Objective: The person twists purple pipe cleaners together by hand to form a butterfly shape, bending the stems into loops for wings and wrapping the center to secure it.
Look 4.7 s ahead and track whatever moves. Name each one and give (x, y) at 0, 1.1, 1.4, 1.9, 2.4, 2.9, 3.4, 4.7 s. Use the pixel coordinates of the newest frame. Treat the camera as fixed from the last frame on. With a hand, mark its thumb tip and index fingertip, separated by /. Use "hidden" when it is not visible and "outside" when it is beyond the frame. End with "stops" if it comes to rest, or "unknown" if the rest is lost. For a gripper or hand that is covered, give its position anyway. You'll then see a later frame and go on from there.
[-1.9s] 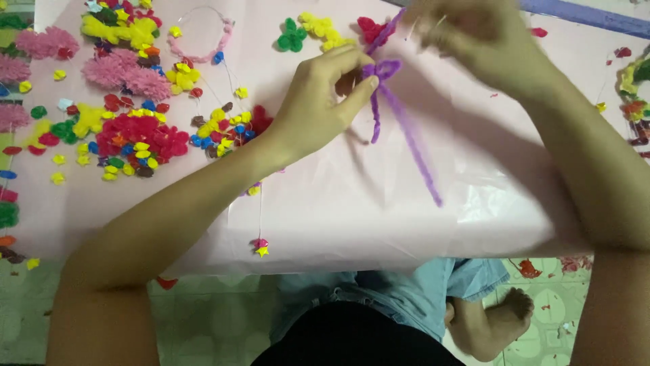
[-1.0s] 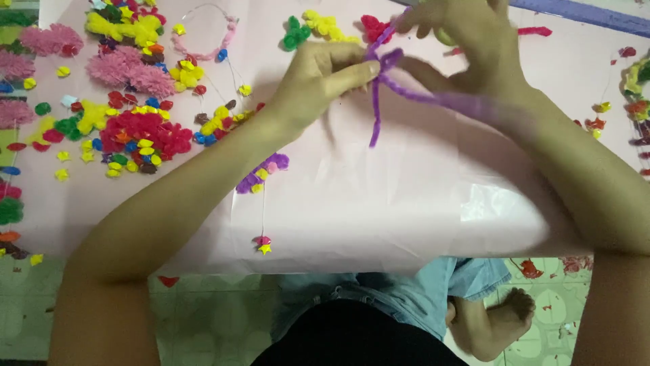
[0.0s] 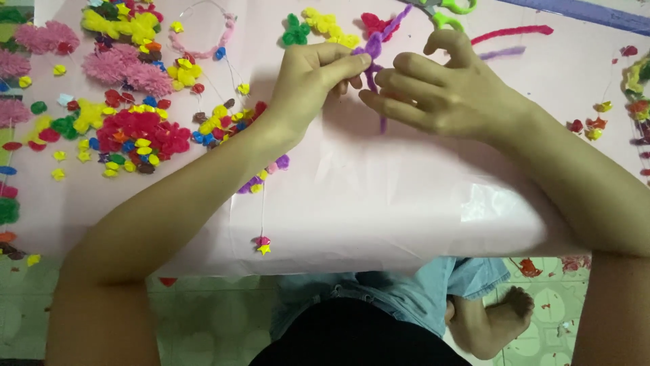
purple pipe cleaner butterfly: (372, 63) (388, 77) (392, 81) (396, 74) (386, 60) (391, 66) (392, 66) (390, 80)
left hand: (369, 59)/(360, 84) (388, 80)/(389, 89) (388, 83)/(392, 91) (393, 77)/(389, 69) (385, 65)/(383, 56) (387, 70)/(389, 61) (390, 70)/(394, 60) (388, 71)/(389, 90)
right hand: (383, 78)/(370, 91) (388, 63)/(389, 44) (404, 37)/(400, 4) (392, 51)/(384, 53) (414, 15)/(410, 18) (407, 23)/(401, 24) (392, 46)/(386, 51) (387, 70)/(388, 57)

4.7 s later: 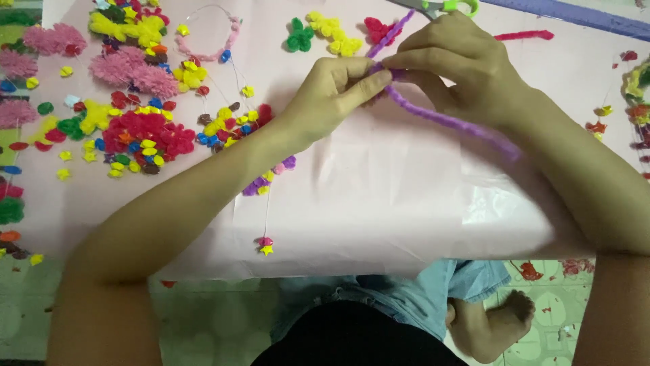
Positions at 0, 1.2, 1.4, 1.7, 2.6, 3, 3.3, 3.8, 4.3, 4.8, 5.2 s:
purple pipe cleaner butterfly: (392, 83) (388, 83) (390, 87) (397, 96) (392, 86) (388, 97) (394, 69) (398, 75) (393, 68) (386, 58) (384, 70)
left hand: (390, 75)/(391, 93) (385, 83)/(381, 102) (383, 88)/(376, 107) (389, 98)/(396, 113) (386, 80)/(388, 100) (390, 103)/(370, 115) (395, 79)/(368, 97) (390, 80)/(395, 94) (386, 76)/(387, 81) (385, 67)/(385, 69) (382, 67)/(383, 82)
right hand: (389, 74)/(390, 62) (406, 73)/(403, 74) (404, 74)/(411, 74) (404, 83)/(403, 81) (402, 78)/(399, 72) (393, 94)/(399, 99) (402, 49)/(405, 79) (406, 45)/(408, 66) (394, 69)/(399, 75) (389, 62)/(393, 67) (401, 52)/(399, 53)

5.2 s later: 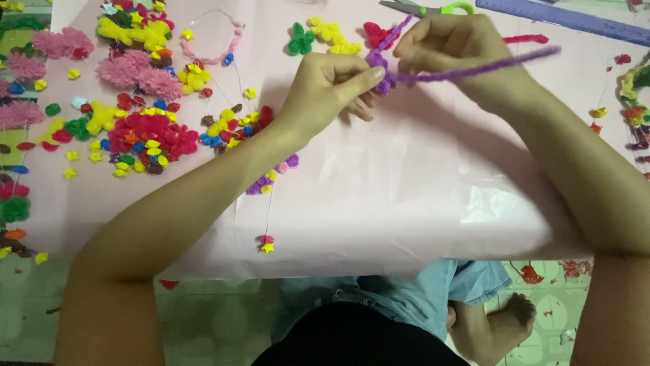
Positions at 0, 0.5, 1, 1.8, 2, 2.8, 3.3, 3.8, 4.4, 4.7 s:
purple pipe cleaner butterfly: (384, 74) (384, 56) (389, 71) (379, 59) (379, 55) (372, 50) (374, 61) (381, 66) (388, 60) (376, 55)
left hand: (382, 72)/(383, 86) (373, 58)/(376, 55) (383, 76)/(388, 76) (385, 70)/(382, 59) (386, 65)/(381, 60) (377, 61)/(380, 67) (382, 70)/(379, 71) (390, 75)/(385, 78) (383, 70)/(391, 48) (376, 65)/(382, 46)
right hand: (400, 57)/(398, 58) (395, 64)/(389, 55) (396, 62)/(396, 59) (381, 69)/(384, 72) (385, 68)/(389, 79) (428, 36)/(408, 14) (389, 59)/(397, 67) (423, 23)/(406, 29) (418, 20)/(425, 26) (414, 24)/(410, 29)

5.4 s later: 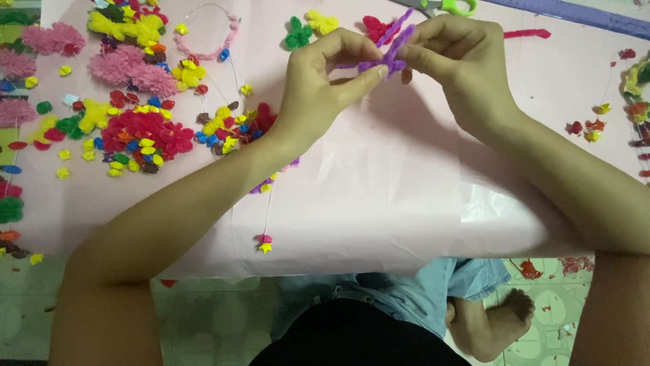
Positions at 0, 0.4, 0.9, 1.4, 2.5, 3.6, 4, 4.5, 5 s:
left hand: (386, 72)/(380, 60) (381, 71)/(376, 61) (388, 79)/(379, 71) (382, 81)/(373, 49) (388, 71)/(370, 34) (381, 67)/(385, 48) (375, 62)/(377, 46) (385, 79)/(390, 72) (388, 74)/(389, 75)
right hand: (395, 49)/(399, 50) (405, 37)/(407, 44) (403, 42)/(403, 60) (400, 50)/(393, 49) (420, 30)/(408, 53) (412, 40)/(411, 41) (368, 107)/(360, 106) (403, 34)/(404, 37) (396, 50)/(394, 42)

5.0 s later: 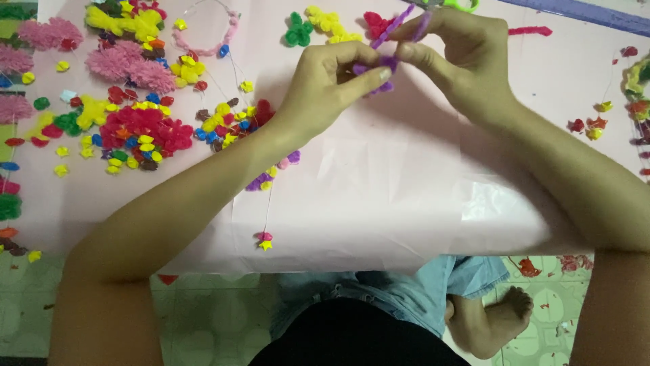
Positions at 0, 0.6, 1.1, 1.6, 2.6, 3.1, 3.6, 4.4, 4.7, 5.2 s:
purple pipe cleaner butterfly: (384, 71) (382, 70) (383, 74) (379, 59) (384, 51) (384, 58) (382, 66) (388, 67) (381, 59) (391, 65)
left hand: (389, 73)/(389, 74) (390, 73)/(378, 81) (396, 72)/(384, 80) (386, 65)/(386, 60) (386, 65)/(374, 35) (387, 68)/(393, 66) (382, 72)/(375, 76) (389, 69)/(387, 78) (379, 58)/(375, 66) (388, 66)/(387, 71)
right hand: (397, 48)/(395, 40) (392, 66)/(396, 62) (396, 72)/(401, 81) (448, 9)/(421, 14) (398, 51)/(391, 48) (397, 44)/(405, 62) (402, 49)/(393, 50) (397, 71)/(397, 87) (411, 47)/(408, 67) (417, 27)/(415, 27)

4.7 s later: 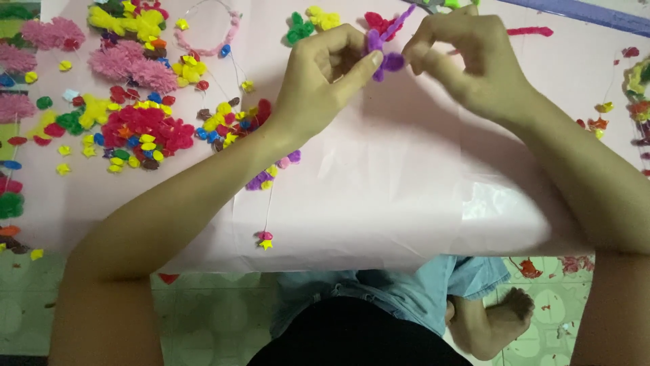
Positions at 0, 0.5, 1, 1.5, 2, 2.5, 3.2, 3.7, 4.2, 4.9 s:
purple pipe cleaner butterfly: (383, 58) (393, 64) (390, 80) (381, 85) (384, 68) (388, 65) (384, 44) (386, 37) (388, 33) (394, 51)
left hand: (381, 57)/(376, 66) (390, 65)/(389, 71) (388, 84)/(396, 82) (391, 90)/(376, 91) (383, 69)/(387, 72) (385, 68)/(390, 66) (377, 46)/(379, 46) (381, 48)/(380, 27) (389, 52)/(382, 34) (386, 60)/(390, 57)
right hand: (413, 46)/(409, 67) (419, 26)/(417, 26) (410, 60)/(418, 68) (394, 82)/(401, 86) (399, 63)/(396, 73) (399, 52)/(406, 73) (407, 37)/(399, 56) (403, 37)/(404, 60) (403, 34)/(401, 37) (399, 49)/(391, 22)

